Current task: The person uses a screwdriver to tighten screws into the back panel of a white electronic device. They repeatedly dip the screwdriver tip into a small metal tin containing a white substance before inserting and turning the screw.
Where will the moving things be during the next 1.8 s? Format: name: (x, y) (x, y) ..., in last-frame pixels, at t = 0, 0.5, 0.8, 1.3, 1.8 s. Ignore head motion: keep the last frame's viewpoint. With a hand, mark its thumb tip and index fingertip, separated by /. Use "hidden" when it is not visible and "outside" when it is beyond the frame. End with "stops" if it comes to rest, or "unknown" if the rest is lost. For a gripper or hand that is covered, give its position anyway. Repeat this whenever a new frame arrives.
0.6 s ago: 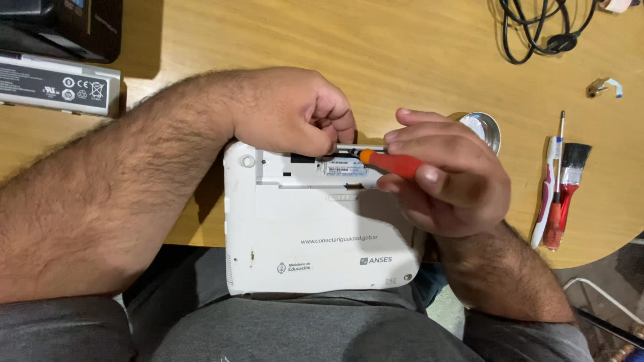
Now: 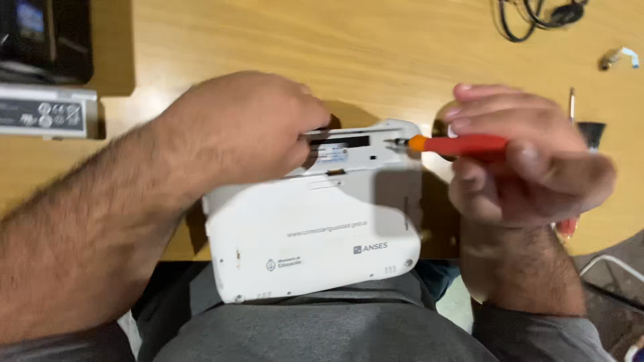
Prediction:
white netbook laptop: (314, 213) (313, 201) stops
red and orange screwdriver: (453, 146) outside (604, 124) (531, 135) (541, 133)
left hand: (296, 142)/(293, 148) (287, 130)/(285, 131) (318, 126)/(305, 127) (312, 115)/(326, 103) (315, 125)/(326, 113)
right hand: (464, 162)/(535, 144) outside (602, 131)/(633, 146) (525, 138)/(523, 153) (458, 174)/(523, 101)

